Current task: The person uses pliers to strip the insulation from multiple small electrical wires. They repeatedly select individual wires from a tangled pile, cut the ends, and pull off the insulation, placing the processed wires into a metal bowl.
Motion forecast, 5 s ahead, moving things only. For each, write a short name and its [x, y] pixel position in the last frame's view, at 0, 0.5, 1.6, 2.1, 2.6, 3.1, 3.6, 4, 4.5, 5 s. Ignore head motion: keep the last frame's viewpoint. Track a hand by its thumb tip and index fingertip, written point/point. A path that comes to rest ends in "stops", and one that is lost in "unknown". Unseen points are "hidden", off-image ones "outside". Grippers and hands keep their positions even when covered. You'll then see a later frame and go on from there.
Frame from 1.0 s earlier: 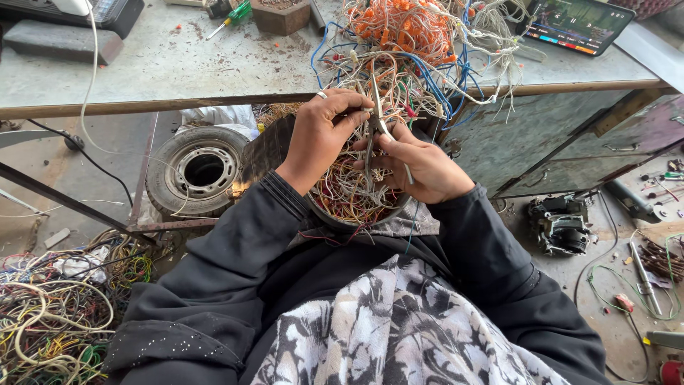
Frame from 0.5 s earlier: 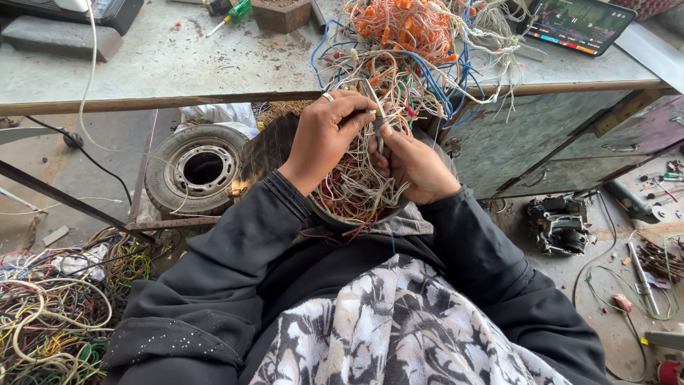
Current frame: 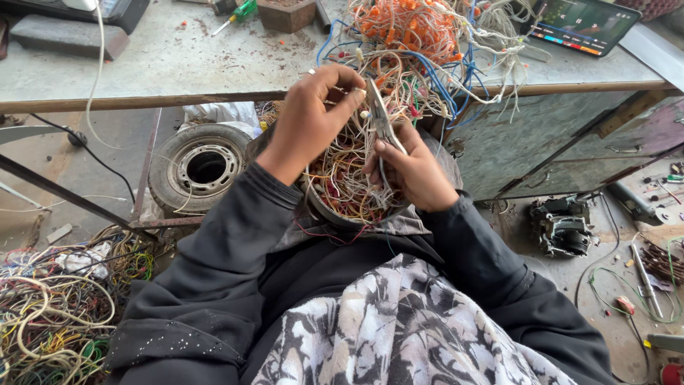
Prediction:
metal needle-nose pliers: [382, 121] [407, 121] [359, 132] [350, 138] [359, 140] [360, 135] [359, 135] [357, 137] [359, 135] [361, 132]
thin white wire with cream connector: hidden [365, 107] [352, 114] [340, 127] [349, 138] [354, 124] [353, 123] [350, 118] [353, 125] [355, 126]
left hand: [363, 95]/[361, 86] [363, 112]/[363, 94] [350, 122]/[348, 111] [340, 136]/[339, 124] [357, 144]/[347, 134] [360, 128]/[350, 120] [351, 127]/[350, 121] [348, 125]/[347, 116] [348, 132]/[350, 123] [351, 135]/[352, 126]
right hand: [384, 146]/[379, 129] [405, 132]/[406, 131] [364, 157]/[357, 146] [352, 160]/[345, 141] [356, 156]/[353, 147] [351, 162]/[341, 148] [363, 159]/[349, 137] [366, 164]/[350, 143] [364, 160]/[347, 142] [365, 158]/[347, 149]

